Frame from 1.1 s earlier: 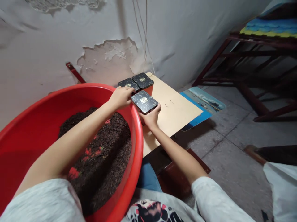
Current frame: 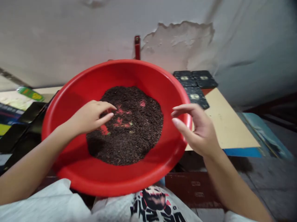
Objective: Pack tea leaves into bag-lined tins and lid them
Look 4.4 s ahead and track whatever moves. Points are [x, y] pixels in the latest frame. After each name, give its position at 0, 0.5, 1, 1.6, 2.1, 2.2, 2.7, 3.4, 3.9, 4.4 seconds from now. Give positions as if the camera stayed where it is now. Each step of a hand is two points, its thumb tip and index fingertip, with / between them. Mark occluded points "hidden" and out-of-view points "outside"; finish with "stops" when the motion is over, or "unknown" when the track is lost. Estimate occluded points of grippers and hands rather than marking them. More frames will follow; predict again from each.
open red tea tin: hidden [21, 163] [43, 154] outside [106, 106] [117, 102] [123, 108] [124, 107] [126, 109] [126, 109]
black tin lid with gold label: hidden hidden hidden hidden hidden hidden hidden [122, 107] [94, 89] [105, 108]
left hand: [113, 115]/[116, 112] [22, 143]/[14, 143] [57, 152]/[47, 141] outside [116, 117]/[118, 104] [124, 112]/[126, 100] [129, 115]/[130, 108] [130, 115]/[129, 110] [89, 84]/[90, 89] [109, 112]/[110, 112]
right hand: [175, 117]/[174, 109] [90, 138]/[91, 132] [53, 153]/[39, 144] outside [111, 98]/[119, 89] [126, 95]/[128, 87] [134, 99]/[131, 95] [136, 100]/[132, 98] [135, 102]/[132, 98] [136, 99]/[134, 93]

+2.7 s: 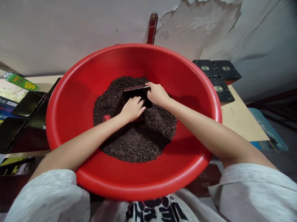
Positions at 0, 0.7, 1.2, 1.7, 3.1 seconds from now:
open red tea tin: [137, 100] [139, 99] [139, 101] [139, 102] [140, 107]
black tin lid with gold label: hidden [140, 98] [111, 74] [114, 100] [116, 108]
left hand: [145, 108]/[144, 100] [149, 108]/[146, 102] [111, 66]/[106, 74] [119, 104]/[119, 105] [139, 106]/[140, 101]
right hand: [150, 90]/[145, 85] [152, 91]/[146, 89] [151, 93]/[146, 89] [153, 90]/[149, 84] [146, 90]/[142, 91]

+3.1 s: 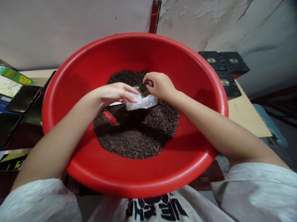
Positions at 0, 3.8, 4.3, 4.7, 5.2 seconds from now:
open red tea tin: [141, 102] [136, 106] [135, 104] [135, 105] [135, 102]
clear plastic liner bag: [141, 101] [133, 95] [131, 93] [133, 94] [131, 92]
right hand: [147, 84]/[143, 85] [146, 109]/[143, 99] [147, 108]/[139, 94] [147, 109]/[140, 96] [146, 109]/[137, 91]

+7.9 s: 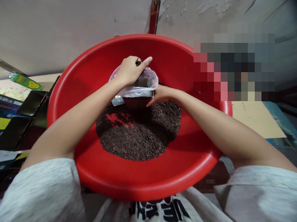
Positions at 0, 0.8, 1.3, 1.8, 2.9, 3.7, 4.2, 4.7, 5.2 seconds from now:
left hand: [150, 59]/[141, 73] [150, 131]/[148, 127] [111, 110]/[100, 102] [111, 93]/[110, 87] [123, 134]/[111, 123] [138, 141]/[136, 137] [153, 102]/[152, 108] [142, 82]/[139, 78] [150, 82]/[140, 91]
right hand: [147, 107]/[139, 86] [147, 107]/[139, 87] [147, 106]/[139, 87] [147, 106]/[140, 89] [148, 106]/[142, 89] [148, 106]/[142, 89] [149, 105]/[140, 89] [148, 106]/[140, 87] [149, 101]/[144, 90]

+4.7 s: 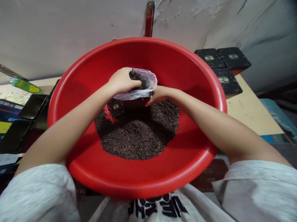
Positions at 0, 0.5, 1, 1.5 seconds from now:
clear plastic liner bag: [138, 85] [134, 83] [133, 82] [132, 81]
left hand: [139, 84]/[136, 80] [147, 83]/[138, 92] [145, 86]/[144, 94] [156, 116]/[152, 112]
right hand: [146, 106]/[138, 89] [147, 102]/[141, 91] [152, 66]/[153, 66] [156, 79]/[161, 84]

